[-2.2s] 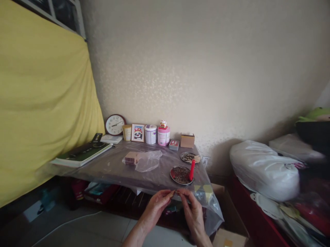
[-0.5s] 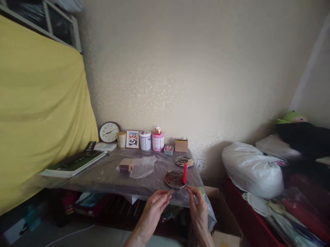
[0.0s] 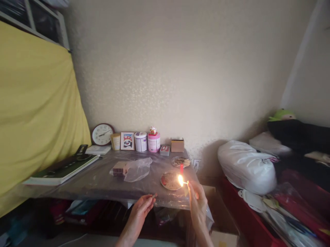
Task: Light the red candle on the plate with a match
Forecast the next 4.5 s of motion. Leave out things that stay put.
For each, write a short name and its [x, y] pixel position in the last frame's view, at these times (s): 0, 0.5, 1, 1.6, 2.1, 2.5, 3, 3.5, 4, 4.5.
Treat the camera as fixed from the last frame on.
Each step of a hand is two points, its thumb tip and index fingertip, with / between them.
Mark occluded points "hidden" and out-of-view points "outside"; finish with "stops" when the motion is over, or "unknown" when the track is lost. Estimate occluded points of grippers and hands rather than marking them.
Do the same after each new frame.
wooden match: [185, 183] [188, 176] [187, 172] [186, 166] [186, 162] [185, 162] [184, 162] [185, 162] [189, 160] [211, 164]
left hand: [152, 198]/[153, 196] [151, 191]/[153, 189] [147, 192]/[151, 190] [147, 192]/[151, 190] stops
right hand: [190, 186]/[188, 186] [192, 178]/[191, 179] [191, 174]/[190, 175] [191, 168]/[190, 168] [190, 164]/[189, 164] [189, 164]/[188, 164] [188, 164]/[188, 164] [188, 164]/[187, 164] [197, 162]/[197, 163] [214, 167]/[211, 169]

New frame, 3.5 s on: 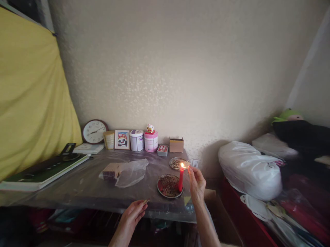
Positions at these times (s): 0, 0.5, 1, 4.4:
small brown matchbox: [146, 201] [147, 202] [148, 203] [154, 215]
wooden match: [186, 167] [191, 165] [217, 170] hidden
left hand: [142, 204]/[145, 201] [141, 203]/[145, 202] [144, 205]/[147, 203] [154, 220]/[155, 212]
right hand: [190, 169]/[189, 169] [200, 168]/[200, 168] [220, 174]/[216, 176] [156, 224]/[157, 216]

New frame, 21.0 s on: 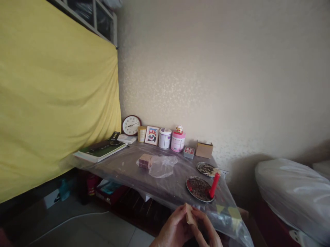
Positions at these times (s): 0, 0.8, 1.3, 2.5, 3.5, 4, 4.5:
small brown matchbox: [190, 215] [190, 214] [190, 214] [190, 218] [195, 226] [195, 227] [191, 231]
left hand: [185, 206]/[190, 208] [185, 207]/[191, 203] [185, 208]/[191, 203] [184, 208]/[191, 205] [189, 214]/[200, 214] [190, 216]/[201, 220] [189, 220]/[197, 221]
right hand: [194, 225]/[191, 212] [194, 221]/[192, 207] [193, 219]/[191, 206] [200, 216]/[196, 212] [201, 216]/[201, 218] [202, 217]/[202, 219] [199, 225]/[197, 225]

